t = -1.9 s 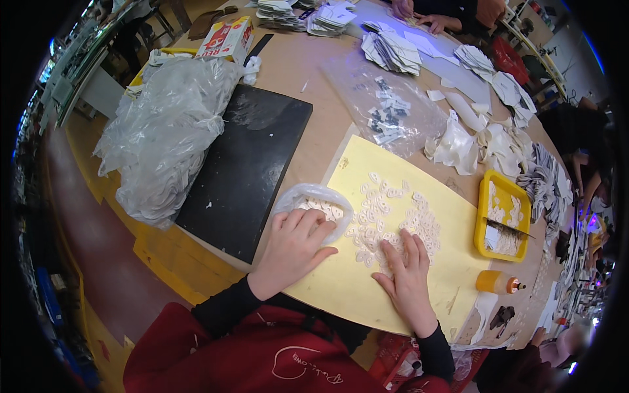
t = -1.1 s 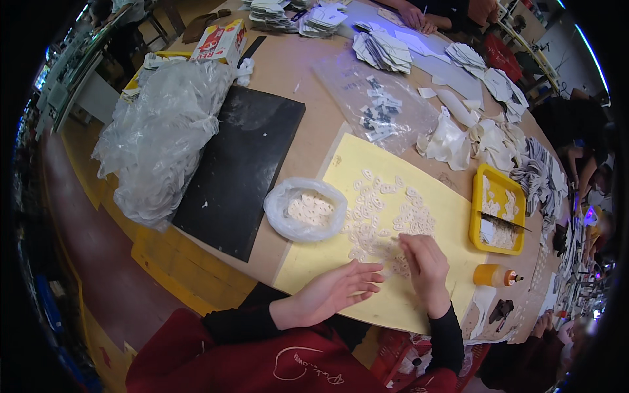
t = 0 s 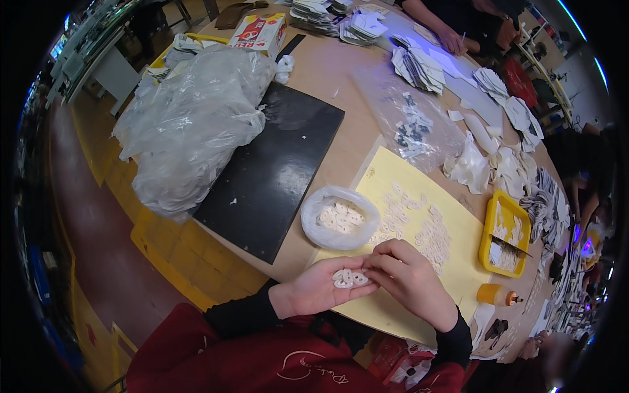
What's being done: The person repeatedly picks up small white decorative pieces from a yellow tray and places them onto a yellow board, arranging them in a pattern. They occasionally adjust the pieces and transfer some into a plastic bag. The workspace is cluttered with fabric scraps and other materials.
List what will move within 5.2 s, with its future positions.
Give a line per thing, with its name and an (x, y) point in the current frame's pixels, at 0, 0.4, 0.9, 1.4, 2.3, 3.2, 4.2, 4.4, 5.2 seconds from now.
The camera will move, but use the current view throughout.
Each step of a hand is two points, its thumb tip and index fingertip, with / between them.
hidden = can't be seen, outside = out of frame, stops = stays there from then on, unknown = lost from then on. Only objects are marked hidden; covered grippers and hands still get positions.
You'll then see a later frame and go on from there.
handful of small white decorative pieces: (350, 279) (332, 296) (300, 270) (311, 249) (312, 246) (311, 251) hidden hidden hidden
handful of small white decorative pieces: hidden hidden hidden hidden hidden hidden (405, 253) (418, 257) (351, 281)
left hand: (354, 259)/(374, 262) (343, 277)/(365, 277) (301, 245)/(331, 240) (294, 207)/(340, 204) (299, 205)/(340, 198) (304, 209)/(342, 198) (355, 272)/(373, 284) (372, 269)/(390, 279) (350, 243)/(384, 255)
right hand: (371, 277)/(368, 263) (376, 277)/(376, 267) (370, 262)/(374, 254) (352, 237)/(352, 213) (344, 244)/(339, 232) (322, 263)/(307, 244) (393, 247)/(400, 246) (401, 249)/(409, 253) (369, 280)/(367, 264)

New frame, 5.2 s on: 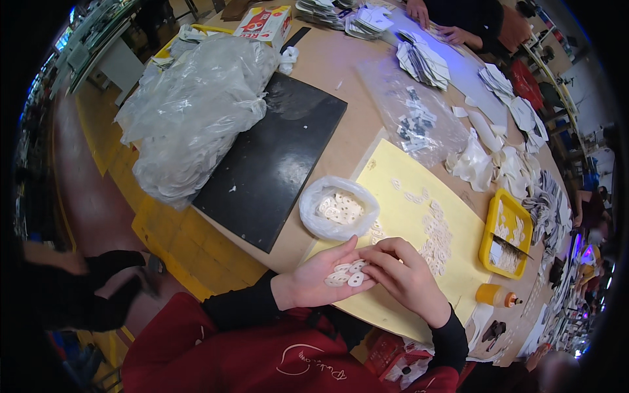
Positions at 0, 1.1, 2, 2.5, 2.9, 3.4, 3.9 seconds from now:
handful of small white decorative pieces: (349, 274) (319, 269) (318, 271) (320, 283) (324, 280) (313, 210) hidden
left hand: (349, 235)/(383, 248) (321, 222)/(366, 237) (327, 224)/(365, 241) (332, 224)/(376, 240) (335, 230)/(369, 245) (283, 161)/(349, 163) (318, 223)/(372, 241)
right hand: (367, 273)/(366, 256) (337, 279)/(331, 257) (355, 231)/(350, 208) (325, 281)/(321, 266) (349, 240)/(347, 226) (410, 250)/(412, 232) (387, 274)/(412, 246)

